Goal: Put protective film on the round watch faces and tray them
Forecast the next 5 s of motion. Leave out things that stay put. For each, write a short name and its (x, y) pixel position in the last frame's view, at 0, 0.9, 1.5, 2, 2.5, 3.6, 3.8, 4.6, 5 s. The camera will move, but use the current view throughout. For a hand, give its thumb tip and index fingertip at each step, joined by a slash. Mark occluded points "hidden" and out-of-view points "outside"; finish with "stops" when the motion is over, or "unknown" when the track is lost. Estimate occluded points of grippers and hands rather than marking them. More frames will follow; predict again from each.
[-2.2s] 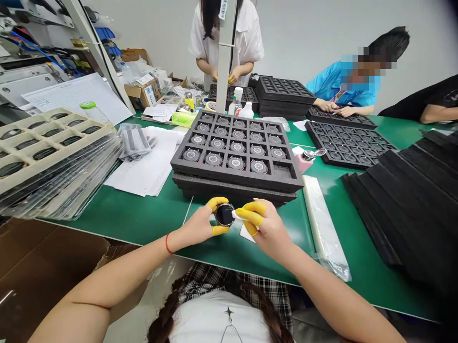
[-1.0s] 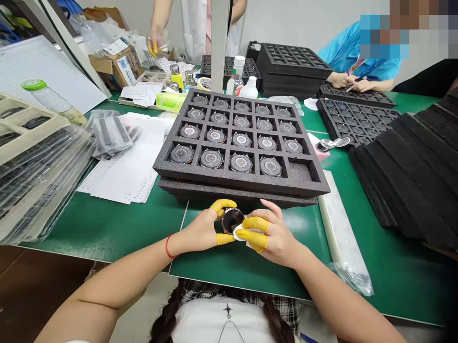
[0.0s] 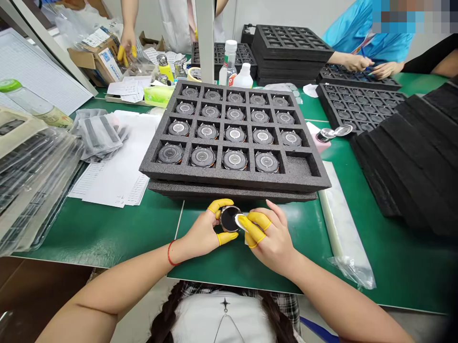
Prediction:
round black smartwatch body: (230, 218) (234, 230) (232, 224) (231, 227) (229, 220) (231, 222) (230, 221) (224, 212) (289, 240)
small white wiping cloth: (240, 221) (233, 226) (240, 236) (234, 220) (229, 233) (243, 232) (238, 239) (268, 222) (268, 222)
left hand: (238, 234)/(233, 206) (243, 246)/(244, 216) (239, 242)/(237, 211) (239, 243)/(239, 213) (237, 238)/(236, 209) (236, 238)/(235, 209) (236, 237)/(234, 208) (235, 224)/(227, 198) (297, 258)/(295, 228)
right hand: (250, 225)/(238, 223) (244, 228)/(230, 224) (247, 237)/(240, 238) (245, 223)/(233, 221) (234, 234)/(225, 235) (249, 235)/(238, 235) (244, 243)/(234, 241) (365, 279)/(359, 262) (383, 273)/(366, 259)

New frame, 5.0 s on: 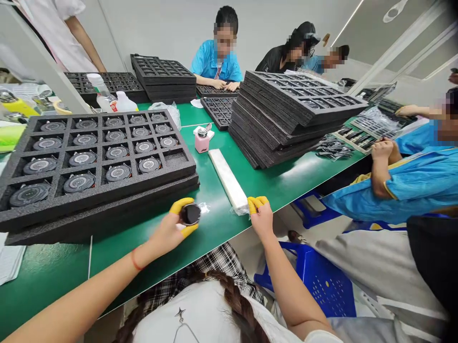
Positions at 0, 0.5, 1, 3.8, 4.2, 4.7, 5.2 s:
round black smartwatch body: (190, 213) (241, 200) (240, 204) (233, 192) (188, 204) (169, 215) (160, 215)
clear strip of round films: hidden hidden hidden hidden (180, 227) (193, 183) (179, 190)
left hand: (197, 222)/(193, 203) (248, 212)/(244, 195) (248, 212)/(240, 196) (243, 201)/(232, 182) (201, 212)/(186, 193) (179, 226)/(172, 206) (171, 223)/(162, 205)

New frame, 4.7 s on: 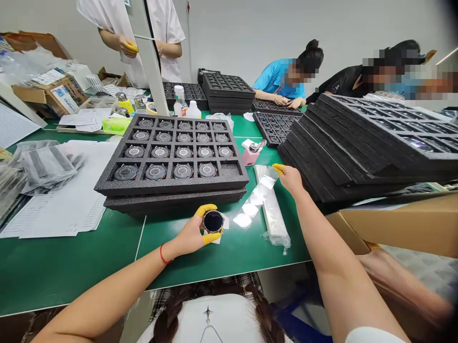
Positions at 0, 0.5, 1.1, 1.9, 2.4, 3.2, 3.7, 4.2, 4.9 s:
round black smartwatch body: (213, 221) (205, 217) (192, 216) (157, 175) (167, 179) (168, 177) (166, 194) (150, 225) (180, 256)
clear strip of round films: (259, 193) (257, 189) (293, 191) (182, 205) (187, 200) (185, 200) (187, 212) (166, 248) (149, 244)
clear strip of round films: (254, 202) (226, 214) stops
left hand: (219, 235)/(216, 212) (213, 230)/(207, 208) (202, 227)/(193, 203) (174, 190)/(156, 157) (181, 189)/(174, 167) (181, 186)/(171, 165) (180, 206)/(173, 180) (164, 236)/(156, 209) (190, 273)/(189, 234)
right hand: (274, 170)/(275, 170) (271, 167)/(272, 168) (310, 157)/(322, 137) (189, 192)/(194, 161) (199, 191)/(193, 189) (216, 202)/(207, 196) (203, 206)/(193, 204) (207, 250)/(191, 262) (184, 248)/(185, 255)

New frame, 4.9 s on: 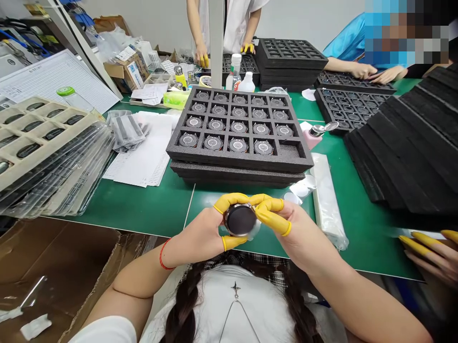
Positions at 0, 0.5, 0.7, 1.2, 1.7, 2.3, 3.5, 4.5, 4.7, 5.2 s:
round black smartwatch body: (240, 219) (239, 223) (239, 223) (239, 223) (239, 222) (237, 222) (241, 231) (237, 222) (237, 225) (240, 229)
round clear protective film: (242, 220) (239, 224) (240, 224) (239, 223) (240, 223) (237, 223) (241, 230) (237, 222) (237, 225) (240, 228)
left hand: (250, 236)/(251, 202) (249, 241)/(250, 207) (249, 242)/(250, 206) (249, 241)/(250, 205) (249, 240)/(249, 205) (246, 241)/(243, 205) (246, 245)/(242, 213) (244, 236)/(240, 208) (246, 243)/(242, 211) (246, 246)/(249, 216)
right hand: (255, 211)/(253, 218) (251, 214)/(256, 225) (252, 215)/(258, 226) (251, 214)/(255, 222) (251, 214)/(252, 221) (263, 206)/(259, 201) (247, 209)/(239, 227) (238, 216)/(231, 218) (240, 224)/(230, 225) (235, 236)/(228, 227)

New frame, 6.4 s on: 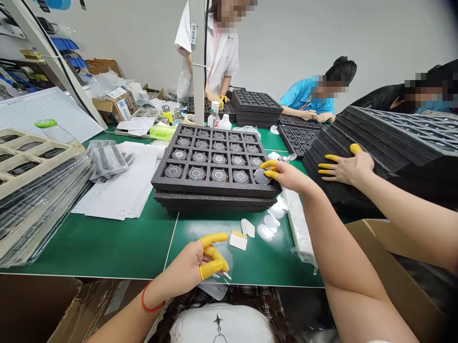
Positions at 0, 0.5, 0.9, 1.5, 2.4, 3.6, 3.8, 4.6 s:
round black smartwatch body: (240, 176) (240, 176) (242, 175) outside (219, 287) (216, 250) (215, 255) (215, 258)
small white wiping cloth: (248, 228) (248, 228) (248, 228) (248, 228) (248, 228) (220, 242) (211, 244) (212, 249)
clear strip of round films: (216, 282) (195, 294) (208, 280) hidden hidden hidden hidden hidden
left hand: (224, 263)/(227, 239) (182, 262)/(184, 233) (210, 255)/(216, 245) outside (236, 308)/(232, 288) (226, 264)/(221, 237) (230, 268)/(225, 239) (230, 272)/(226, 242)
right hand: (262, 174)/(260, 170) (259, 175)/(255, 170) (239, 177)/(243, 172) outside (226, 278)/(206, 275) (227, 251)/(214, 248) (224, 250)/(212, 249) (226, 255)/(210, 257)

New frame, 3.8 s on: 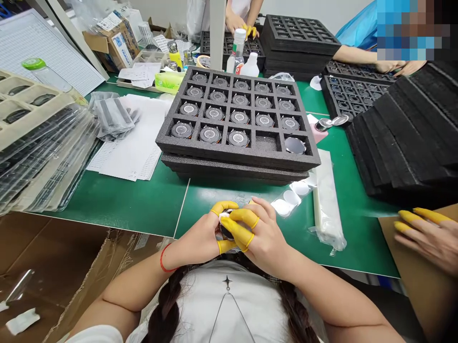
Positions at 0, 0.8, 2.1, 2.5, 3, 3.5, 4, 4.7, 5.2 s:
round black smartwatch body: (227, 228) (227, 230) (219, 209) (202, 197) (213, 206) (215, 209) (222, 221) (230, 231) (230, 232)
small white wiping cloth: (224, 217) (224, 223) (244, 233) (257, 192) stops
clear strip of round films: hidden hidden (230, 235) (222, 230) (234, 239) (228, 237) (212, 255) hidden hidden
round clear protective film: hidden hidden hidden hidden hidden hidden (242, 230) (231, 234) (230, 235)
left hand: (244, 243)/(239, 212) (244, 247)/(240, 215) (234, 222)/(217, 194) (220, 210)/(201, 183) (227, 219)/(216, 195) (228, 223)/(217, 198) (233, 239)/(228, 207) (240, 248)/(240, 217) (238, 250)/(239, 220)
right hand: (238, 225)/(224, 222) (241, 230)/(222, 230) (258, 233)/(245, 230) (228, 228)/(225, 206) (238, 226)/(234, 216) (239, 227)/(234, 231) (255, 229)/(261, 236) (242, 228)/(247, 236) (240, 228)/(244, 237)

